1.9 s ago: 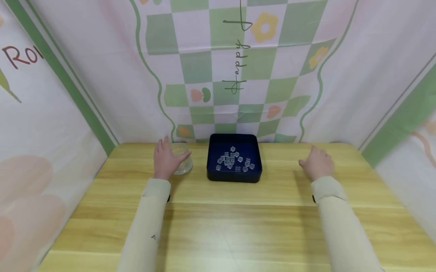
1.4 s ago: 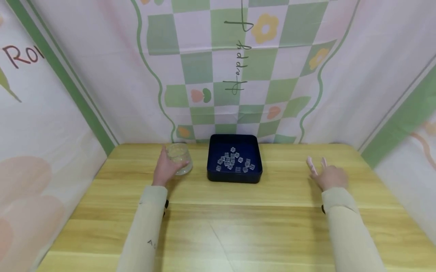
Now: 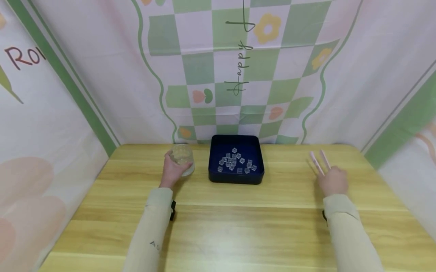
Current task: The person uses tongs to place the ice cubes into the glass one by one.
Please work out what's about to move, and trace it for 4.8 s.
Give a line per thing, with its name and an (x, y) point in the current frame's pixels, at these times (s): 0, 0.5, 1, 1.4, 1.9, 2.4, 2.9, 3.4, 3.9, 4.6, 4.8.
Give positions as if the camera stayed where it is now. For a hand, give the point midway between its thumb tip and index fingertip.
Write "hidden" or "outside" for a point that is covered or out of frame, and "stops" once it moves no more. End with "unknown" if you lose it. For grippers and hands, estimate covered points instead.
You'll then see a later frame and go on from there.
clear textured glass: (183, 160) (184, 163) (191, 173) (199, 182) (209, 188) (221, 191) (229, 193) stops
pink-tipped tongs: (322, 165) (305, 156) (291, 153) (281, 150) (269, 154) (260, 162) (256, 166) (254, 167) (254, 166) (261, 159) (261, 159)
clear ice cube: (240, 171) (240, 171) (240, 171) (240, 171) (240, 171) (240, 171) (240, 171) (240, 170) (240, 168) (243, 159) (242, 159)
left hand: (191, 157) (192, 160) (199, 169) (206, 177) (217, 184) (229, 186) (237, 188) (237, 188) stops
right hand: (335, 174) (319, 163) (304, 158) (294, 156) (282, 158) (275, 164) (270, 167) (267, 167) (269, 166) (275, 161) (276, 161)

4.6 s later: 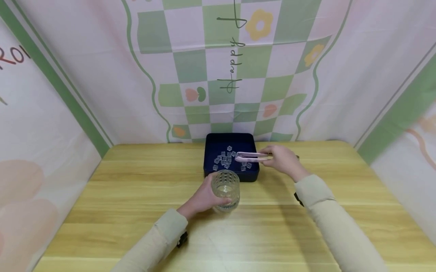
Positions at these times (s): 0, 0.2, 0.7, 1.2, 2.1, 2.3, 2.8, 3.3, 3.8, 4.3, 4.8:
pink-tipped tongs: (255, 157) (255, 157) (248, 164) (247, 173) (248, 166) (253, 159) (256, 162) (254, 163) stops
clear ice cube: (238, 157) (237, 157) (228, 164) (227, 174) (227, 189) stops
right hand: (270, 158) (270, 158) (264, 165) (261, 173) (263, 167) (267, 160) (269, 162) stops

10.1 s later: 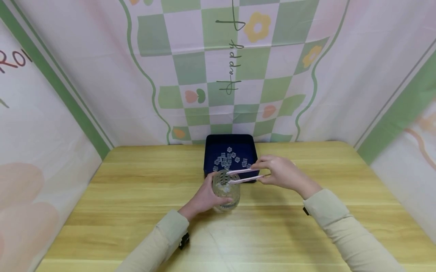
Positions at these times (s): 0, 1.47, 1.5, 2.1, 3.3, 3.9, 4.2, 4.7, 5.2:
pink-tipped tongs: (248, 175) (240, 167) (240, 167) (239, 167) (232, 165) stops
right hand: (264, 174) (253, 168) (253, 168) (250, 168) (244, 166) stops

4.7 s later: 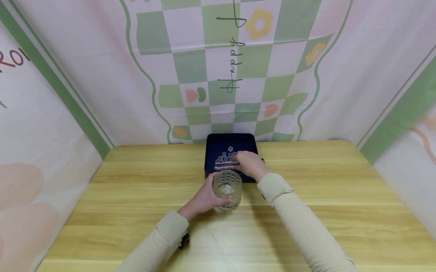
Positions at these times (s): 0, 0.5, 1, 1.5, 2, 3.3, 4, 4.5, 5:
pink-tipped tongs: (230, 165) (232, 164) (239, 158) (245, 161) (243, 176) (246, 161) (240, 167) (238, 167) (236, 167)
clear ice cube: (217, 167) (219, 167) (224, 158) (228, 161) (225, 178) hidden hidden hidden hidden
right hand: (242, 165) (244, 165) (253, 159) (260, 161) (260, 177) (261, 162) (254, 168) (251, 168) (250, 167)

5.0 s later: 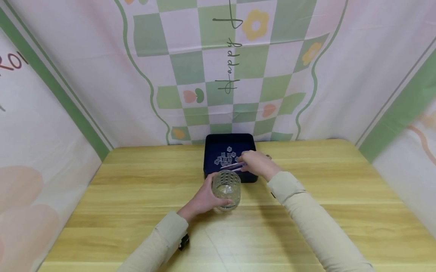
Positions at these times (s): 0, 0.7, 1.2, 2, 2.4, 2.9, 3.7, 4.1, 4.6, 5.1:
pink-tipped tongs: (235, 167) (234, 163) (234, 163) (235, 163) (236, 163) (238, 163) (239, 164) (242, 161) (249, 161) (247, 178)
clear ice cube: hidden hidden hidden hidden (227, 165) (227, 165) (227, 165) (227, 161) (231, 160) (228, 178)
right hand: (249, 167) (248, 163) (248, 163) (249, 164) (250, 163) (252, 164) (254, 165) (256, 163) (264, 163) (265, 179)

